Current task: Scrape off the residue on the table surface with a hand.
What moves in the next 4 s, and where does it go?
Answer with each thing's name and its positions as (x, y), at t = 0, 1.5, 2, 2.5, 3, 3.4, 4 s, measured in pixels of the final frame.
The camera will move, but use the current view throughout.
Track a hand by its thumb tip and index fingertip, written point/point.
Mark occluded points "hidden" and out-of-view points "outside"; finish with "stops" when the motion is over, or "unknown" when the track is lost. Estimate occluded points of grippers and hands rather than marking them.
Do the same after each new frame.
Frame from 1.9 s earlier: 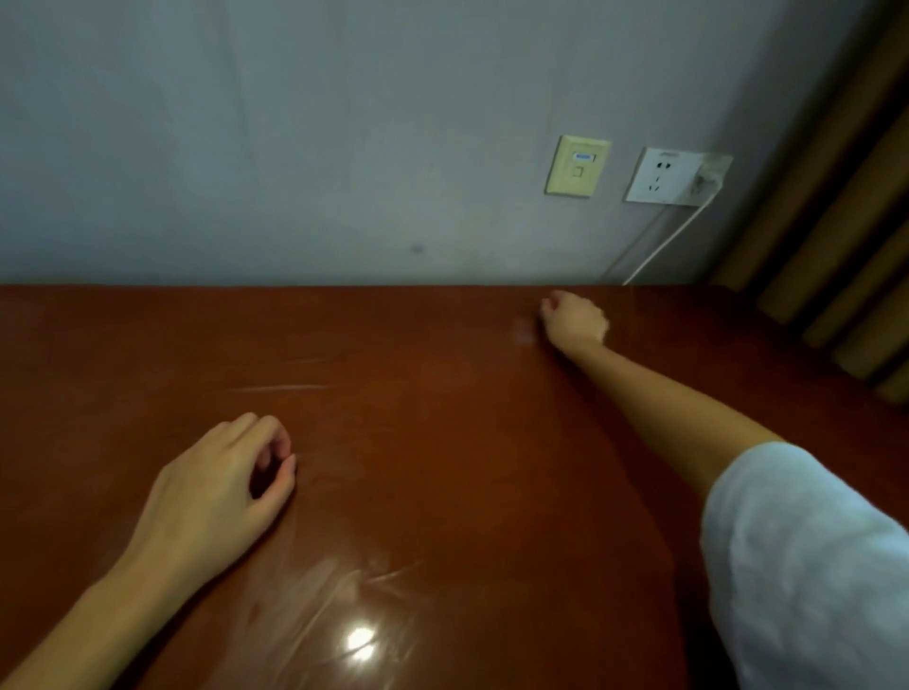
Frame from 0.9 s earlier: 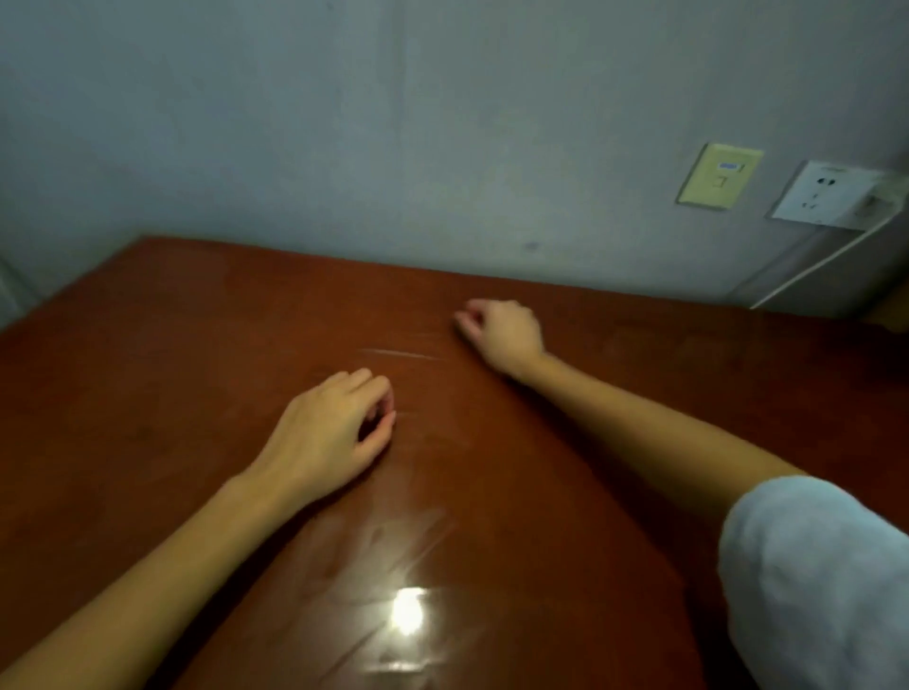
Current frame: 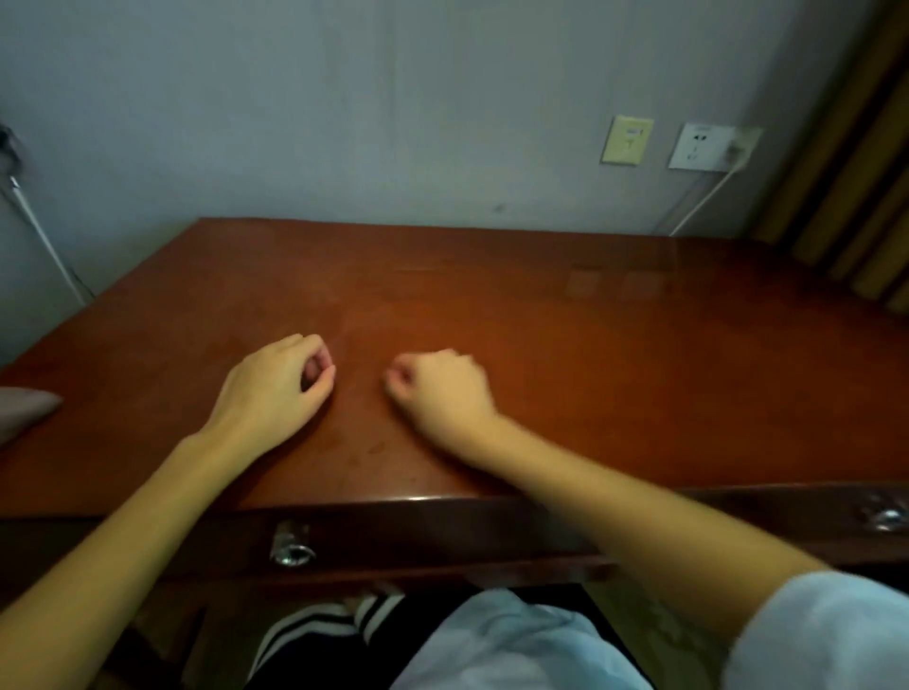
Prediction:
dark red cloth: hidden hidden (433, 322) (319, 429) (345, 332) (358, 284) hidden
left hand: (329, 371)/(326, 374) outside outside outside outside (62, 374)/(55, 375) (132, 294)/(123, 296)
right hand: (393, 371)/(404, 375) (307, 325)/(318, 327) (406, 277)/(413, 291) (256, 390)/(278, 398) (112, 434)/(137, 438) (334, 253)/(340, 263) (147, 375)/(159, 378)

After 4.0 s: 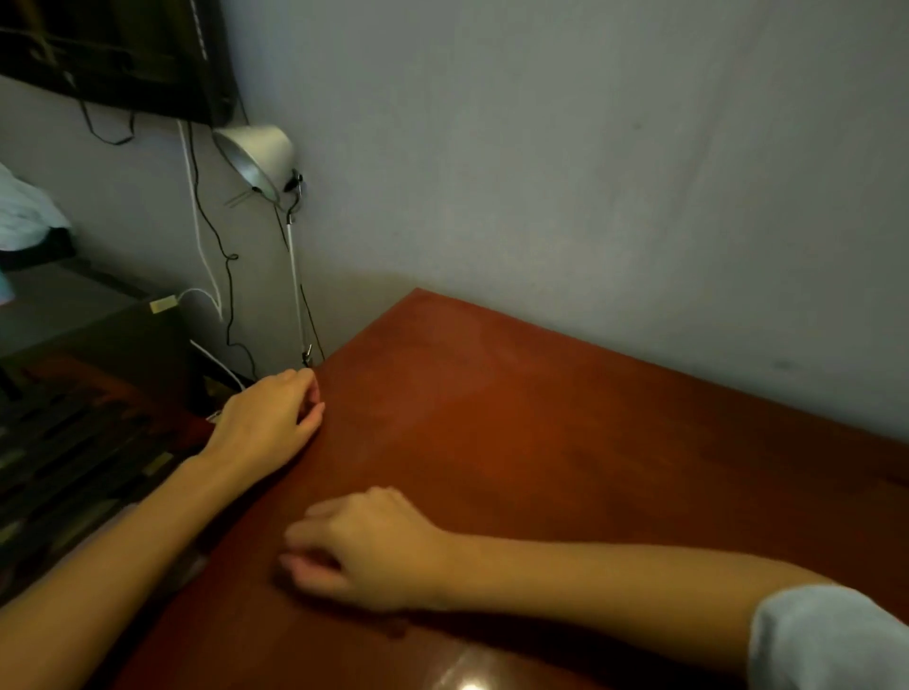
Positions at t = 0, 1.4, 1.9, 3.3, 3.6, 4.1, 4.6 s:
gray cloth: (182, 570) (182, 570) (182, 570) outside outside outside (296, 659)
dark red cloth: hidden (414, 366) hidden (189, 586) (507, 450) (678, 646) outside
left hand: (326, 399)/(318, 400) (318, 393)/(312, 396) (305, 398)/(300, 399) outside outside outside (233, 687)/(242, 630)
right hand: (296, 563)/(309, 560) (393, 327)/(399, 340) (585, 354)/(591, 364) (102, 535)/(126, 552) (502, 415)/(512, 416) outside outside

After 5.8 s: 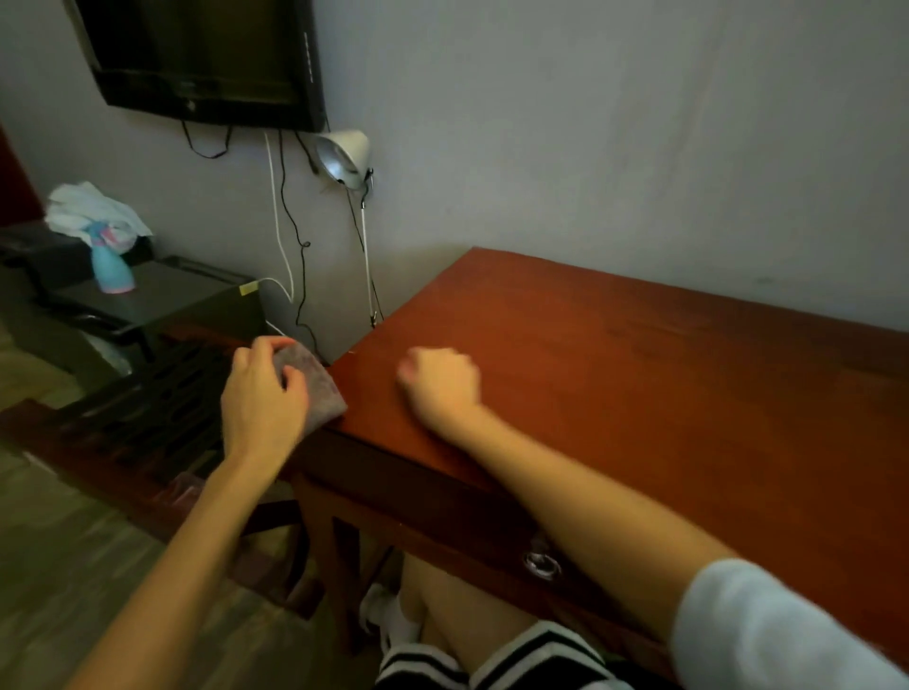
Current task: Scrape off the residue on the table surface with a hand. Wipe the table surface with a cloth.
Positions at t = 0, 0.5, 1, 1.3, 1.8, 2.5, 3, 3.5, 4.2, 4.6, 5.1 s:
gray cloth: (314, 387) (342, 357) (339, 358) (237, 389) (219, 434) (286, 472) (277, 463) (325, 369) (425, 363) (381, 353) (367, 374)
dark red cloth: (650, 376) (727, 362) (605, 375) (517, 385) (336, 404) (321, 407) (317, 398) (385, 375) (355, 370) (329, 372) (273, 373)
left hand: (287, 363)/(282, 344) (331, 324)/(327, 311) (341, 326)/(340, 315) (218, 362)/(220, 345) (187, 407)/(191, 388) (306, 400)/(287, 414) (274, 398)/(267, 407) (290, 303)/(279, 289) (364, 381)/(349, 349) (334, 384)/(312, 368) (269, 390)/(251, 379)
right hand: (415, 366)/(420, 373) (727, 310)/(737, 319) (551, 298)/(555, 309) (335, 337)/(346, 349) (328, 349)/(322, 337) (323, 399)/(309, 373) (346, 408)/(302, 382) (324, 348)/(314, 336) (395, 371)/(401, 339) (362, 361)/(354, 331) (350, 383)/(327, 353)

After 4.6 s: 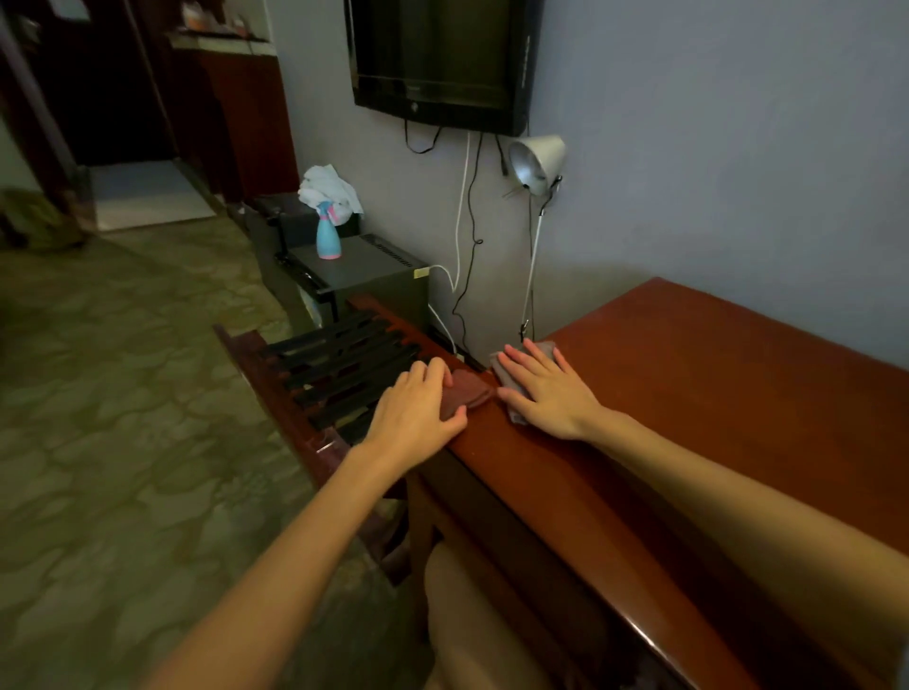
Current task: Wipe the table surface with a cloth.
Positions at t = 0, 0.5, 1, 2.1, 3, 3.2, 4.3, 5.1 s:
gray cloth: (520, 378) (498, 398) (471, 442) (450, 437) (545, 434) (460, 433) (551, 400) (543, 375)
dark red cloth: (463, 391) (411, 380) (377, 369) (389, 386) (409, 372) (370, 371) (473, 361) (503, 342)
left hand: (465, 404)/(450, 382) (407, 394)/(394, 380) (379, 381)/(365, 370) (395, 403)/(381, 390) (411, 395)/(400, 384) (373, 393)/(359, 383) (473, 399)/(465, 384) (489, 369)/(482, 375)
right hand: (498, 387)/(498, 351) (481, 408)/(467, 370) (459, 455)/(444, 399) (438, 459)/(416, 406) (491, 381)/(505, 387) (409, 382)/(417, 383) (499, 359)/(513, 364) (507, 339)/(517, 348)

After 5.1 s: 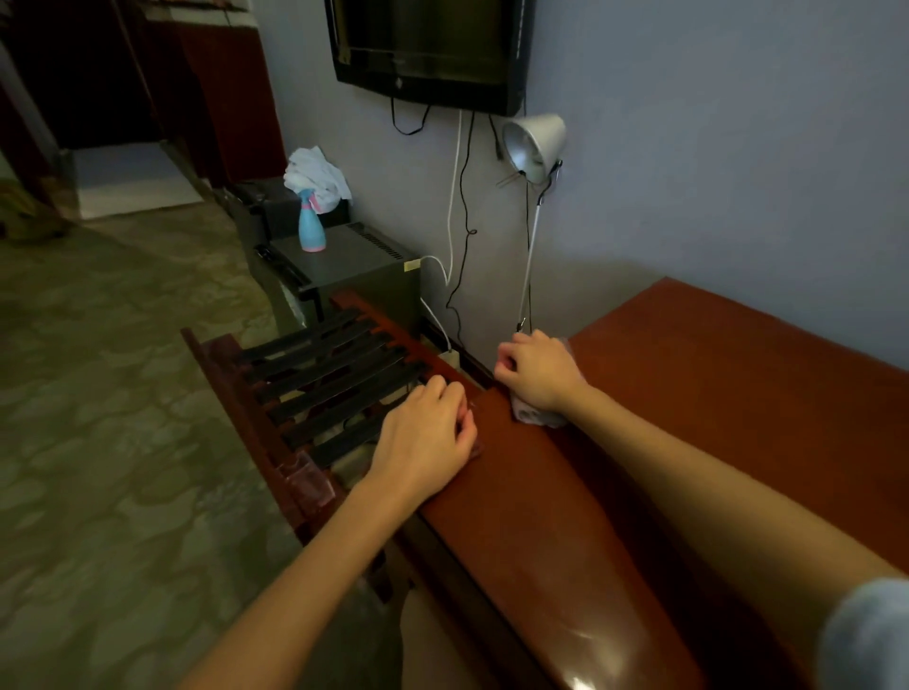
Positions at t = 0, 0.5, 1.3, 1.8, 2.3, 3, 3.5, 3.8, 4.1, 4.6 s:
gray cloth: (537, 403) (570, 443) (572, 390) (594, 443) (564, 446) (575, 414) (618, 357) (588, 379) (648, 367) (632, 390)
dark red cloth: (469, 431) (367, 483) stops
left hand: (472, 405)/(464, 412) (474, 403)/(468, 409) (475, 407)/(469, 413) (473, 407)/(468, 409) (489, 398)/(480, 403) (531, 389)/(519, 399) (554, 356)/(547, 368) (555, 357)/(545, 367) (554, 356)/(546, 369) (578, 343)/(570, 352)
right hand: (495, 360)/(507, 370) (520, 385)/(546, 402) (544, 341)/(558, 358) (545, 389)/(564, 403) (516, 394)/(534, 409) (539, 366)/(559, 376) (595, 318)/(608, 328) (557, 336)/(570, 345) (611, 326)/(627, 335) (594, 342)/(613, 353)

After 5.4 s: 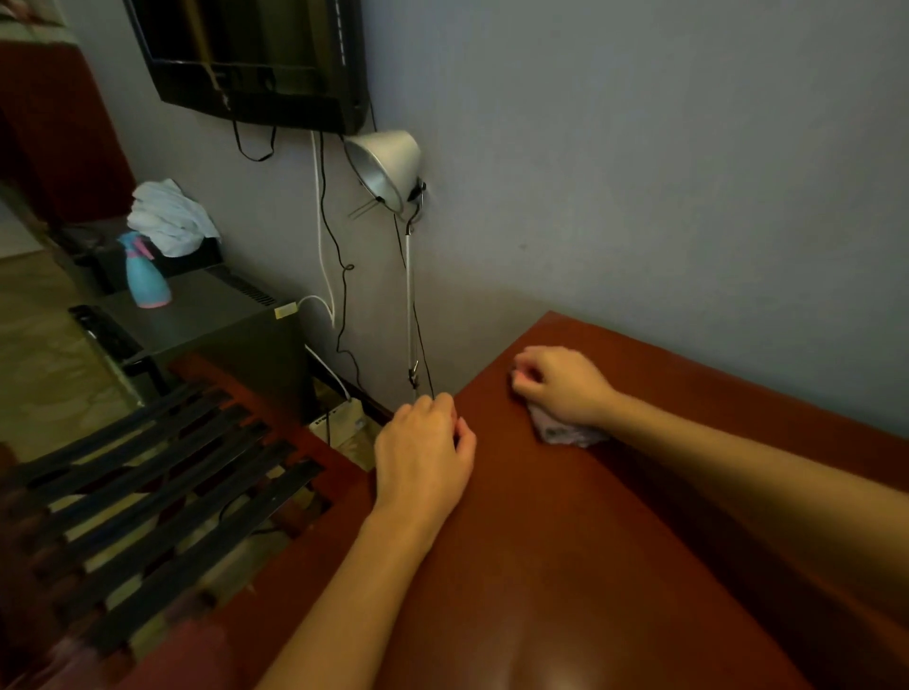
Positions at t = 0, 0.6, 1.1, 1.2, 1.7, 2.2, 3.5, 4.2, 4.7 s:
gray cloth: (562, 425) (548, 401) (548, 351) (543, 376) (573, 355) (678, 429) (553, 453) (550, 468) (634, 526)
left hand: (462, 406)/(455, 421) (463, 407)/(456, 419) (465, 406)/(459, 417) (466, 407)/(458, 416) (467, 408)/(460, 413) (466, 411)/(458, 425) (465, 415)/(454, 430) (467, 420)/(454, 435) (382, 548)/(363, 572)
right hand: (516, 377)/(532, 388) (507, 359)/(523, 366) (523, 316)/(536, 324) (510, 339)/(524, 348) (551, 318)/(562, 329) (634, 375)/(643, 391) (503, 406)/(525, 423) (503, 417)/(521, 435) (579, 452)/(598, 483)

